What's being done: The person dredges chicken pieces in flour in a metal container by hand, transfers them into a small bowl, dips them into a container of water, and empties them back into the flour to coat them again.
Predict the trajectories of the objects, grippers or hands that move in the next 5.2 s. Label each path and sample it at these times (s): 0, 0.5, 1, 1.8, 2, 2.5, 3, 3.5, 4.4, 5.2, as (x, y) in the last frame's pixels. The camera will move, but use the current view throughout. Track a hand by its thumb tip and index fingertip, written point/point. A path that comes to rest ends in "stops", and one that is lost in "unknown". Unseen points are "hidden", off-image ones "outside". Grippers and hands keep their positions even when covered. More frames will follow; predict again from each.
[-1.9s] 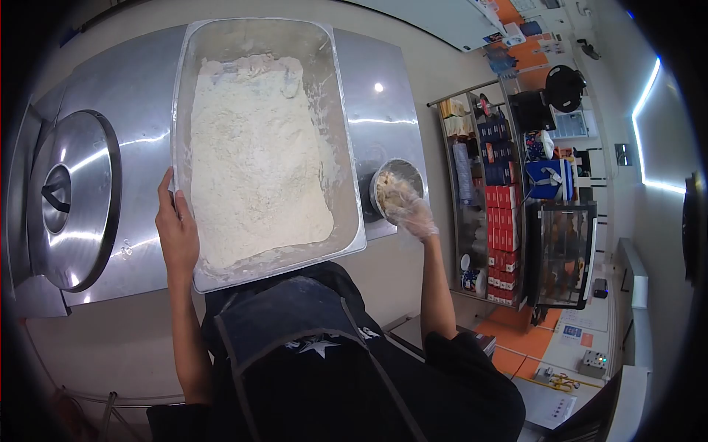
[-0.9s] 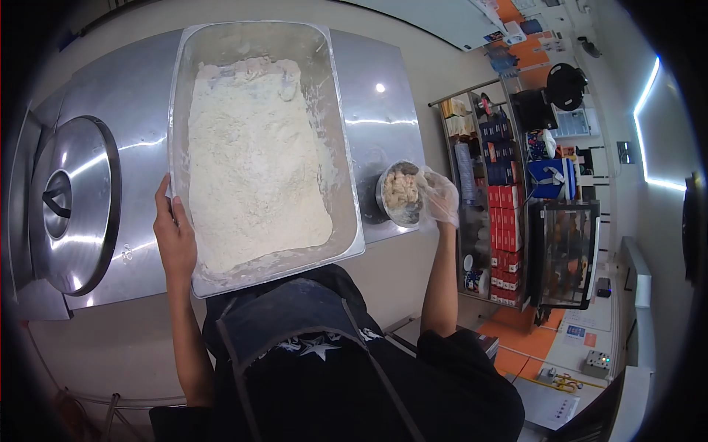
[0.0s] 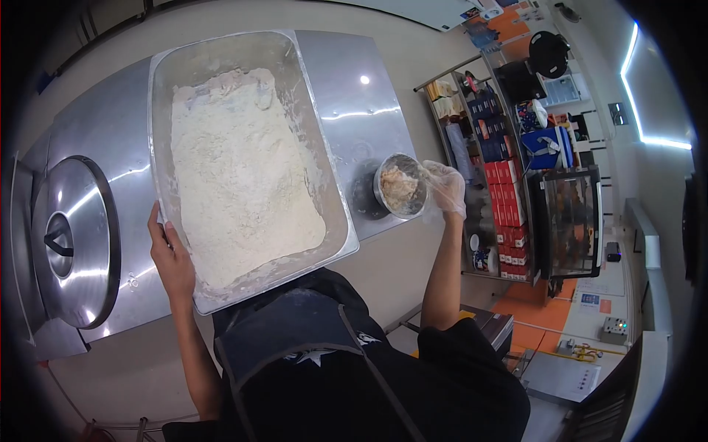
small steel bowl: (400, 186) (400, 186) (400, 186) (408, 122) (286, 151) (359, 115) (385, 176) stops
batch of chicken pieces: (398, 185) (388, 180) (416, 185) (398, 113) (339, 138) (231, 198) stops
left hand: (166, 224)/(159, 203) (166, 225)/(156, 205) (171, 224)/(160, 205) (168, 224)/(158, 205) (166, 224)/(157, 205) (166, 226)/(157, 206) (167, 224)/(159, 207) (320, 260)/(305, 219) (284, 258)/(283, 241) (253, 237)/(244, 219)
right hand: (420, 174)/(428, 164) (400, 176)/(404, 173) (448, 172)/(454, 172) (453, 138)/(460, 115) (338, 170)/(332, 126) (407, 133)/(423, 104) (405, 199)/(411, 204) (344, 159)/(329, 134) (315, 156)/(289, 131) (267, 126)/(270, 119)

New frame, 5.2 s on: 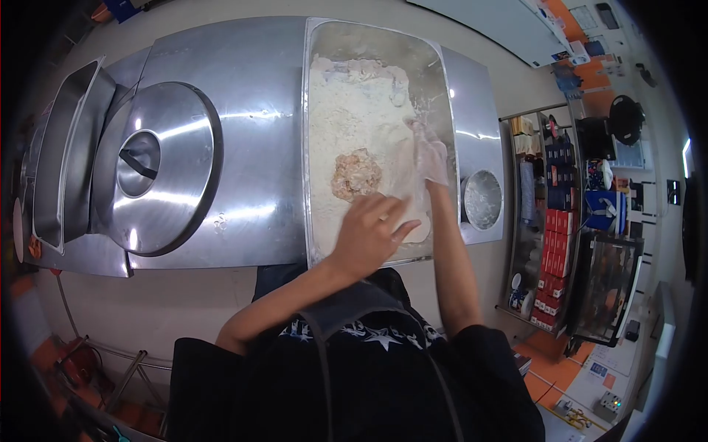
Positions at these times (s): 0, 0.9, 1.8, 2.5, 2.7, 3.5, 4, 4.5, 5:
batch of chicken pieces: (356, 175) (356, 175) hidden hidden (365, 169) (373, 179) (358, 181) (355, 190) (361, 175)
left hand: (409, 219)/(407, 203) (305, 177)/(306, 167) stops
right hand: (416, 127)/(412, 119) (344, 202)/(331, 205) (371, 127)/(367, 112) (388, 143)/(383, 135) (361, 185)/(358, 156) (391, 177)/(393, 153) (379, 183)/(369, 146) (366, 195)/(368, 173) (387, 173)/(389, 141)

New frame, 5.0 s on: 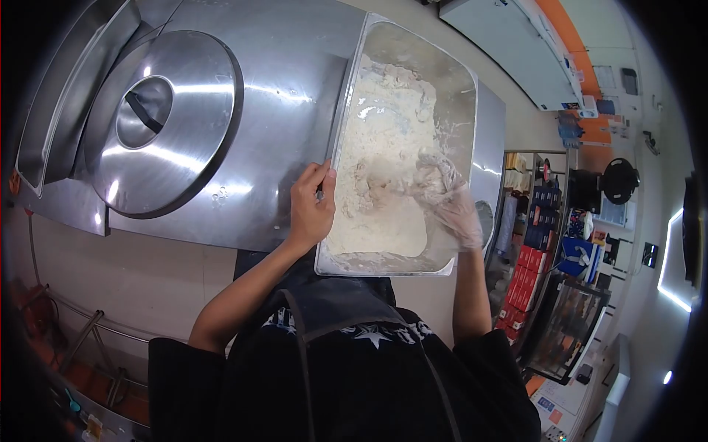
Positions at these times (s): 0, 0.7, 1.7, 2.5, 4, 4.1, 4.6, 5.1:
batch of chicken pieces: (389, 185) (369, 186) (398, 182) (371, 182) (399, 174) (394, 174) (374, 184) (368, 181)
right hand: (415, 189)/(423, 159) (351, 215)/(340, 213) (408, 174)/(412, 155) (367, 172)/(376, 139) (413, 184)/(416, 165) (415, 181)/(419, 161) (414, 192)/(414, 185) (360, 189)/(349, 185)

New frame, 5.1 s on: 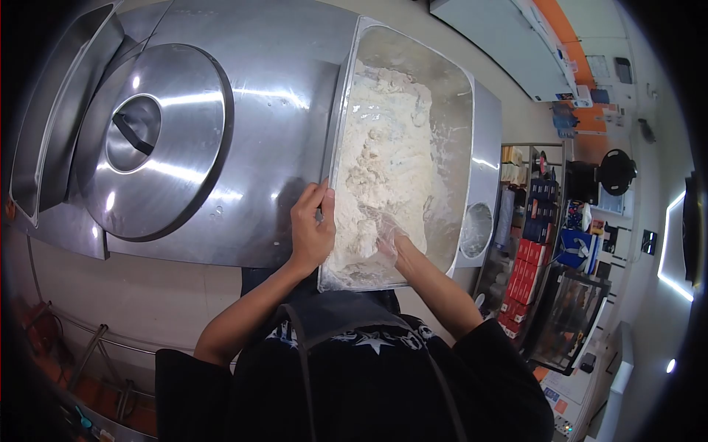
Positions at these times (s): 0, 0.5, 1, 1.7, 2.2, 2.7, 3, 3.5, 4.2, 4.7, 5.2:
batch of chicken pieces: (366, 193) (382, 184) (372, 182) (387, 199) (356, 213) (396, 205) (380, 205) (381, 198) (382, 204) (385, 194) (358, 205)
right hand: (359, 202)/(348, 197) (410, 151)/(405, 125) (391, 146)/(379, 142) (412, 196)/(416, 185) (345, 236)/(335, 199) (390, 237)/(391, 197) (370, 230)/(381, 193) (417, 208)/(421, 185) (432, 207)/(433, 183) (419, 197)/(418, 171) (347, 225)/(341, 189)

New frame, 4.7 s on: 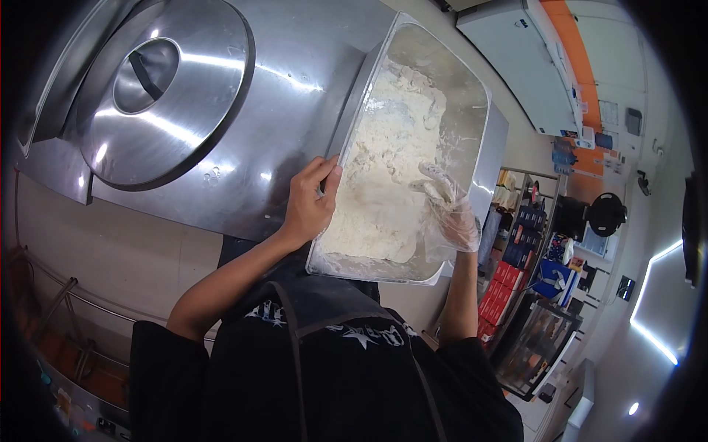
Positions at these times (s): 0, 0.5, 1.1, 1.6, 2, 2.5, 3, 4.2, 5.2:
batch of chicken pieces: (389, 186) (359, 192) (386, 195) (386, 191) (364, 182) (378, 195) (373, 183) (365, 186) (362, 202)
right hand: (423, 195)/(425, 169) (343, 211)/(345, 173) (424, 203)/(425, 182) (414, 195)/(414, 174) (366, 179)/(378, 156) (421, 190)/(423, 172) (376, 162)/(382, 151) (383, 214)/(373, 210) (360, 194)/(359, 184)

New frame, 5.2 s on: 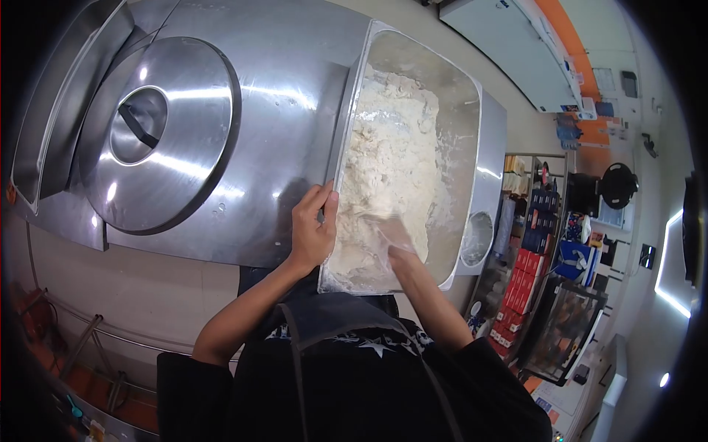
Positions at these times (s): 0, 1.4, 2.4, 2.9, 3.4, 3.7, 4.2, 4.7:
batch of chicken pieces: (365, 219) (376, 225) (366, 191) (373, 212) (392, 199) (392, 199) (392, 199) (379, 214)
left hand: (335, 193)/(334, 182) (335, 194)/(334, 183) (336, 191)/(336, 181) (335, 195)/(332, 180) (421, 261)/(441, 247) (428, 270)/(451, 261) (421, 262)/(440, 250) (343, 199)/(336, 177)
right hand: (362, 212)/(361, 202) (410, 223)/(407, 218) (367, 156)/(368, 144) (368, 236)/(368, 211) (428, 196)/(445, 175) (446, 196)/(458, 175) (442, 192)/(443, 170) (375, 195)/(366, 179)

